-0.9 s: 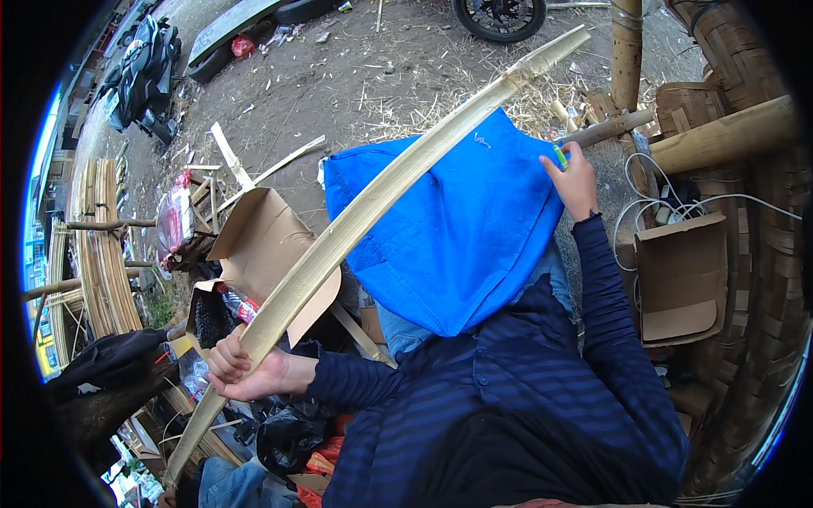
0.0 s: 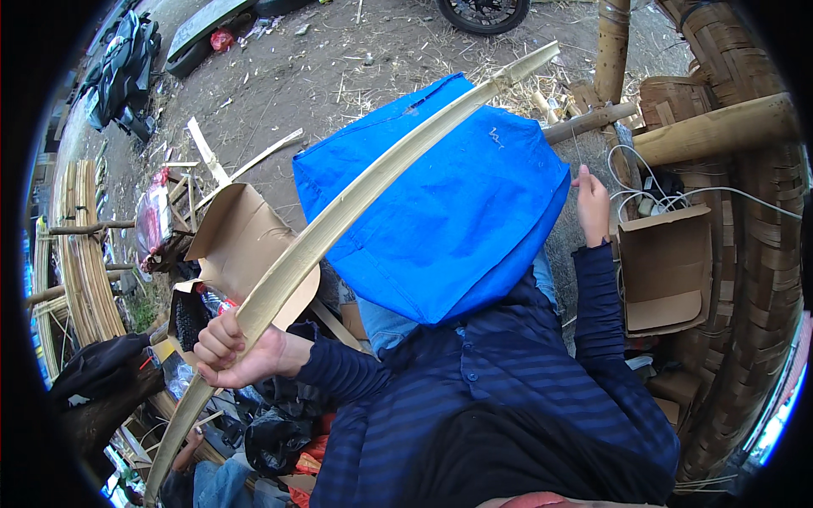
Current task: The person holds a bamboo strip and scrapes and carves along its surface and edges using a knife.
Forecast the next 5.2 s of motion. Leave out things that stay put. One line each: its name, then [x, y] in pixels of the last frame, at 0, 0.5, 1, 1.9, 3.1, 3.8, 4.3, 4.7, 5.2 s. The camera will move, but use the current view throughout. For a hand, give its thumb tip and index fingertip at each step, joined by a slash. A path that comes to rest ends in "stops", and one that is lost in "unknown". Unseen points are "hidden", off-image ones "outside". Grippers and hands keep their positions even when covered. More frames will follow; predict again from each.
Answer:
long pale bamboo strip: [337, 218] [356, 236] [383, 216] [384, 213] [381, 214] [395, 197] [418, 164] [418, 152] [414, 149]
knife with green handle: [581, 165] [497, 148] [532, 154] hidden [511, 169] [517, 180] [476, 168] [470, 159] [469, 157]
left hand: [198, 362]/[225, 360] [197, 336]/[221, 351] [229, 314]/[238, 310] [487, 165]/[479, 132] [447, 129]/[455, 148] [451, 124]/[458, 144] [419, 113]/[424, 131] [416, 107]/[419, 123] [411, 106]/[417, 116]
right hand: [578, 170]/[576, 187] [499, 165]/[514, 170] [527, 149]/[531, 167] [547, 164]/[544, 188] [519, 164]/[518, 188] [529, 170]/[531, 195] [484, 166]/[483, 179] [480, 156]/[479, 169] [479, 156]/[479, 168]

